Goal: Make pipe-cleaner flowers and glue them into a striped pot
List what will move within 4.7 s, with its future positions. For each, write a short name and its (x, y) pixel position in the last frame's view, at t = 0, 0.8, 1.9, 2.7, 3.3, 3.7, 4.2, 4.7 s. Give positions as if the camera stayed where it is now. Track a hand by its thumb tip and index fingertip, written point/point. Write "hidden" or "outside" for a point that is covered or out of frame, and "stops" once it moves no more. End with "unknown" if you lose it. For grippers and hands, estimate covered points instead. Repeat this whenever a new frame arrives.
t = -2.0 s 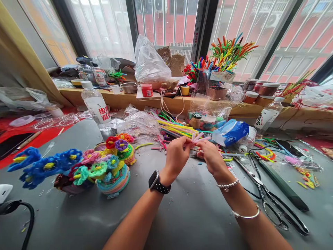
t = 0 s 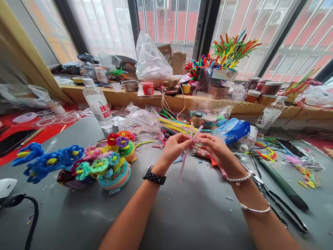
pink pipe-cleaner bundle: (193, 140) (196, 140) (196, 141) (197, 146) (197, 133) (192, 132) (193, 135) (197, 137)
left hand: (196, 140)/(192, 142) (198, 140)/(196, 141) (200, 142)/(199, 146) (199, 148)/(196, 152) (195, 140)/(198, 132) (191, 134)/(193, 135) (194, 136)/(195, 138) (199, 140)/(197, 144)
right hand: (196, 139)/(195, 140) (199, 137)/(196, 136) (201, 135)/(193, 138) (204, 145)/(202, 142) (205, 132)/(205, 132) (197, 136)/(197, 135) (197, 136)/(197, 137) (200, 136)/(198, 139)

